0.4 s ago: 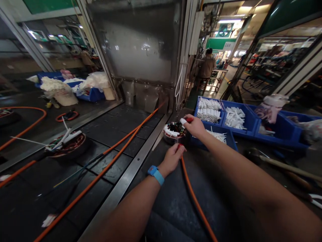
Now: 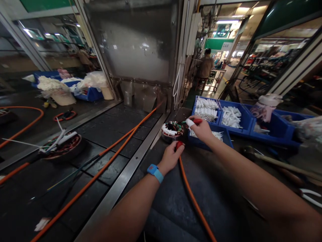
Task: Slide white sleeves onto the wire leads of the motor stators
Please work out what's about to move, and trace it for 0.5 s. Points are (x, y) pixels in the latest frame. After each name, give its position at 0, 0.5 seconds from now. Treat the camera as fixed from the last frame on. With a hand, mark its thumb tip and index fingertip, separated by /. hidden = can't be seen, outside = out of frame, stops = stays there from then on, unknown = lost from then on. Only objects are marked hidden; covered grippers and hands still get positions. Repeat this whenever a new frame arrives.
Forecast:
red and green marker: (197, 122) (187, 118)
right hand: (188, 121)/(187, 121) (181, 120)/(182, 120)

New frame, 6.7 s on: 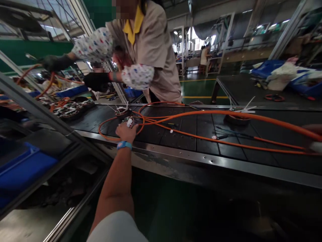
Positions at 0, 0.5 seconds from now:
motor stator with orange cable: (130, 124) (121, 122)
left hand: (137, 125)/(128, 125) (127, 129)/(119, 125)

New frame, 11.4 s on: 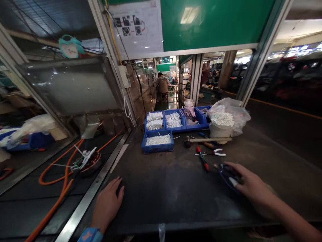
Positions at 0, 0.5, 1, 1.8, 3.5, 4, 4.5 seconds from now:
blue-handled scissors: (227, 176) (232, 159) (233, 160) (233, 160) hidden hidden (234, 161)
right hand: (238, 183)/(224, 164) (235, 158)/(231, 154) (237, 159)/(232, 155) (237, 160)/(233, 156) unknown

